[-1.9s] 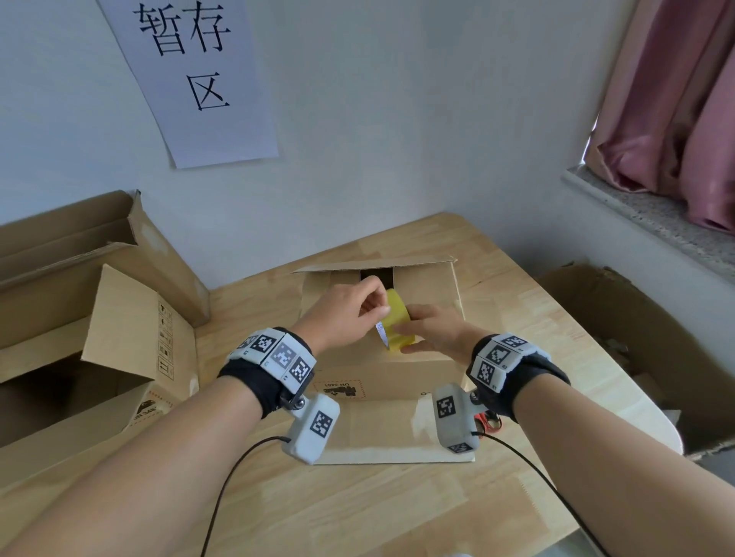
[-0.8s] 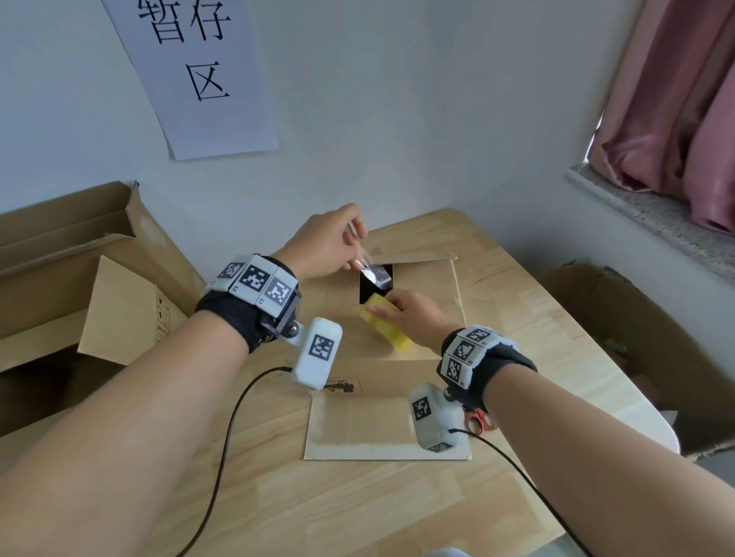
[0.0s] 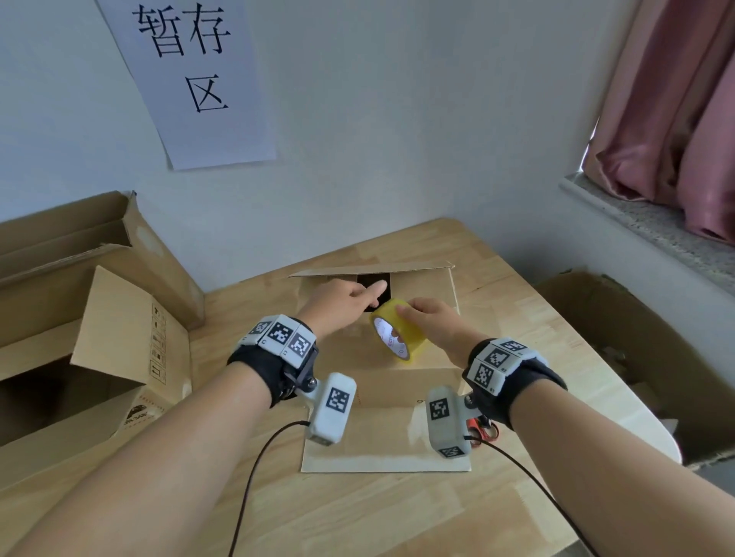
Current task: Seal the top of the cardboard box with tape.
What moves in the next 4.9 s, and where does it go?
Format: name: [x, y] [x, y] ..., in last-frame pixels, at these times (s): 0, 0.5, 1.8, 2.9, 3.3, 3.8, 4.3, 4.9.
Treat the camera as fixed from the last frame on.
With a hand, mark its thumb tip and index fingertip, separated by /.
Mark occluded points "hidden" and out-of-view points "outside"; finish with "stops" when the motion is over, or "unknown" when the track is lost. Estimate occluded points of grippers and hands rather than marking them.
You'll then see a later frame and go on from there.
left hand: [383, 283]/[378, 306] [381, 295]/[382, 300] [392, 278]/[395, 287] [351, 260]/[354, 263] [331, 270]/[336, 270] [323, 287]/[329, 284] [232, 368]/[234, 363] [257, 446]/[264, 420]
right hand: [397, 303]/[394, 320] [388, 329]/[383, 319] [387, 322]/[379, 326] [383, 304]/[382, 294] [376, 297]/[371, 297] stops

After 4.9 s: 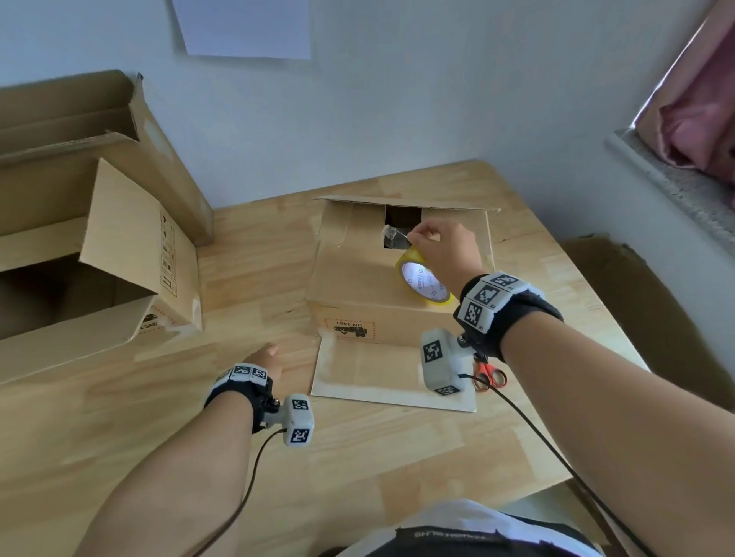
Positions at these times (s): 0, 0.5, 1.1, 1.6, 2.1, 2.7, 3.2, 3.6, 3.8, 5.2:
yellow tape roll: [425, 279] [432, 276] [445, 235] [413, 239] [417, 237] [398, 223] [367, 232] [368, 233] [367, 236] [362, 238]
left hand: [269, 367]/[276, 344] [352, 212]/[350, 175] [355, 253]/[364, 236] [345, 256]/[324, 216] [339, 246]/[321, 223] [333, 245]/[330, 230] [331, 240]/[333, 228] [330, 237]/[335, 228] [317, 232]/[328, 228] [291, 200]/[302, 212]
right hand: [414, 232]/[410, 237] [426, 231]/[421, 239] [446, 187]/[446, 194] [417, 199]/[412, 202] [423, 198]/[418, 201] [388, 182]/[388, 186] [344, 203]/[345, 207] [344, 202]/[343, 206] [342, 204]/[341, 209] [337, 203]/[336, 209]

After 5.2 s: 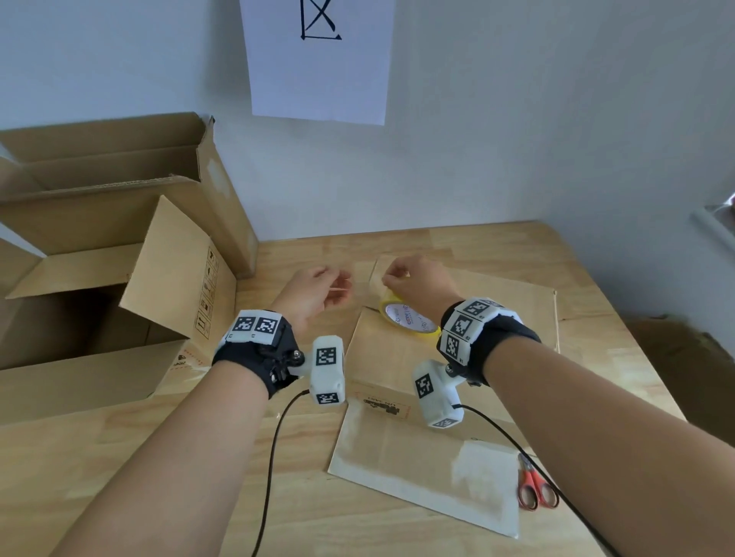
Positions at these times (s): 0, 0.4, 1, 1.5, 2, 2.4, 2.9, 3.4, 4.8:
yellow tape roll: [410, 315] [410, 316] [410, 314] [410, 315] [410, 315] [413, 313] [413, 313] [418, 314] [450, 326]
left hand: [340, 264]/[349, 278] [361, 282]/[360, 276] [358, 285]/[358, 282] [350, 275]/[358, 283] [343, 298]/[359, 292] [352, 256]/[362, 281] [382, 287]/[381, 292] [373, 294]/[372, 299] [364, 296]/[367, 299]
right hand: [388, 274]/[386, 279] [388, 276]/[386, 281] [388, 275]/[386, 280] [387, 276]/[386, 281] [388, 276]/[386, 281] [389, 273]/[387, 279] [402, 277]/[410, 287] [406, 292]/[416, 290] [434, 293]/[453, 310]

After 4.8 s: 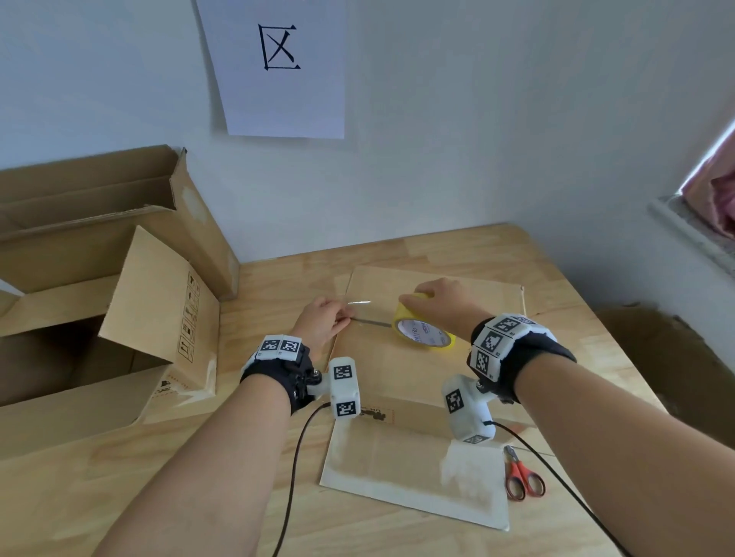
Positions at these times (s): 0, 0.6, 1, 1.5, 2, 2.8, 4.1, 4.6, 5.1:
yellow tape roll: [423, 327] [410, 326] [403, 324] [395, 322] [385, 322] [387, 323] [389, 327] [396, 321] [416, 321]
left hand: [340, 306]/[344, 309] [341, 292]/[336, 307] [338, 301]/[333, 310] [327, 295]/[325, 307] [305, 306]/[304, 317] [339, 324]/[341, 330] [340, 310]/[353, 306] [341, 305]/[348, 312] [345, 308]/[349, 313]
right hand: [404, 297]/[423, 311] [385, 292]/[399, 305] [383, 300]/[401, 301] [373, 296]/[386, 302] [363, 298]/[379, 307] [362, 297]/[380, 299] [366, 299]/[384, 308] [376, 287]/[395, 300] [395, 291]/[422, 302]

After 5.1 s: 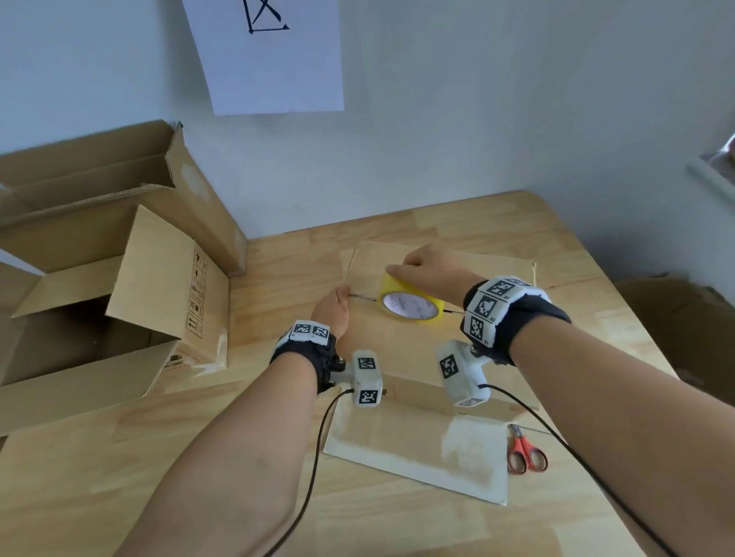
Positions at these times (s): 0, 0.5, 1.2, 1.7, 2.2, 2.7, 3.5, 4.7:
yellow tape roll: [410, 299] [489, 311] [550, 327] [589, 340] [597, 350] [602, 360] [595, 355] [595, 359]
small cardboard box: [434, 336] [435, 339] [436, 341] [447, 342] [449, 343] [452, 345] stops
left hand: [342, 286]/[348, 290] [344, 285]/[348, 300] [349, 285]/[345, 300] [359, 285]/[353, 300] [362, 284]/[355, 302] [366, 283]/[361, 297] [419, 369]/[430, 286] [408, 364]/[409, 276]
right hand: [388, 268]/[416, 279] [457, 267]/[486, 296] [513, 288]/[543, 305] [553, 302]/[573, 316] [555, 306]/[602, 332] [558, 315]/[606, 335] stops

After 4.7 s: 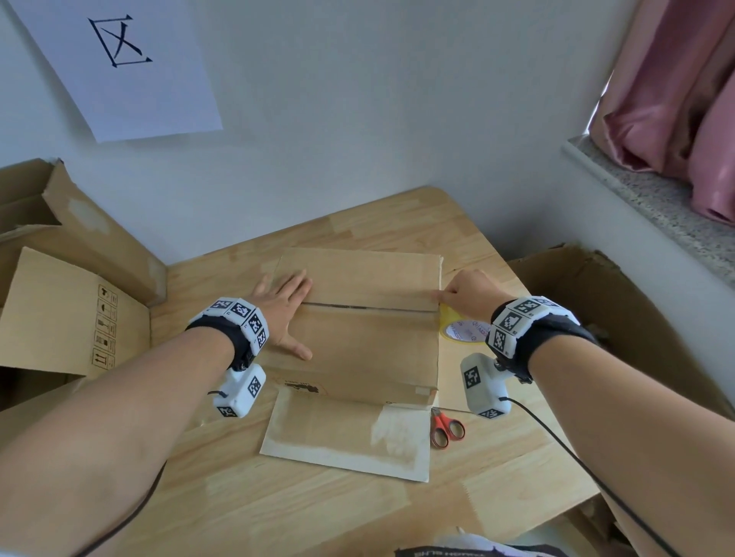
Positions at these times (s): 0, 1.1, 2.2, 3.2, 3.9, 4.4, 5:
yellow tape roll: [466, 325] [463, 326] [457, 324] [454, 327] [454, 329] [456, 327] [447, 333]
small cardboard box: [356, 332] [356, 331] [359, 331] [357, 330] [356, 331] [355, 328] [344, 321]
left hand: [312, 357]/[309, 277] [314, 353]/[308, 277] [316, 355]/[309, 278] [315, 350]/[286, 290] [369, 344]/[335, 298] [436, 370]/[406, 303] [424, 374]/[397, 300]
right hand: [432, 292]/[465, 303] [434, 294]/[466, 309] [436, 298]/[456, 320] [434, 297]/[458, 323] [434, 296]/[460, 323] [434, 296]/[458, 321] [426, 297]/[446, 327]

